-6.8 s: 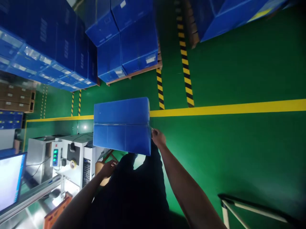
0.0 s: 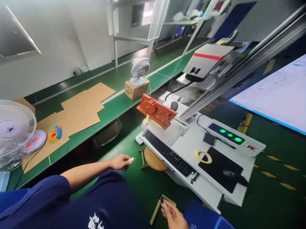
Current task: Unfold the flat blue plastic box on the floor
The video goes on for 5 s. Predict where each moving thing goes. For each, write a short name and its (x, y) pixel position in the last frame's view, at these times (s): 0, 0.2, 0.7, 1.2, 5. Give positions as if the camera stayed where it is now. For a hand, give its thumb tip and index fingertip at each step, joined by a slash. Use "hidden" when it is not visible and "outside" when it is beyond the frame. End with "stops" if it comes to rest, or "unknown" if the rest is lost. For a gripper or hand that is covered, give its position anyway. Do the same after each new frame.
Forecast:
small cream box cutter: (131, 160) (134, 145) (136, 137) (136, 132) hidden
left hand: (135, 164)/(131, 166) (135, 145)/(135, 152) (138, 135)/(137, 143) (136, 132)/(134, 137) (164, 176)/(163, 172)

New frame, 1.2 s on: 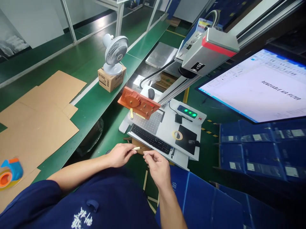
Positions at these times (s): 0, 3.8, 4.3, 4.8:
blue plastic box: (201, 200) hidden (213, 220) outside
left hand: (137, 151)/(135, 155) (157, 165)/(154, 160) unknown

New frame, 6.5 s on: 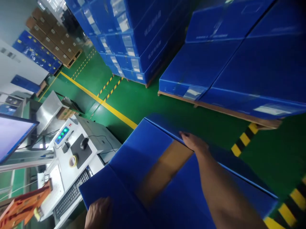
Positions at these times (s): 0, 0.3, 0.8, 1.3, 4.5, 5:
blue plastic box: (165, 175) (166, 184) (161, 184) (151, 201) (164, 203) (148, 179)
left hand: (107, 203)/(110, 205) (109, 200)/(113, 201) (112, 204)/(115, 203) (109, 221)/(115, 216) outside outside

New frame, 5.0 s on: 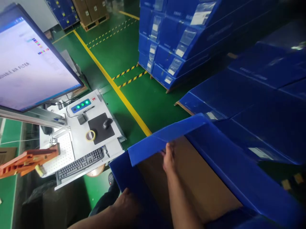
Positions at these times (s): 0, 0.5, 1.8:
blue plastic box: (186, 178) (165, 161) (172, 220)
left hand: (141, 225)/(139, 210) (140, 214)/(138, 213) (119, 218)/(127, 205)
right hand: (168, 145)/(168, 140) (140, 122)/(145, 117) (141, 223)/(146, 216)

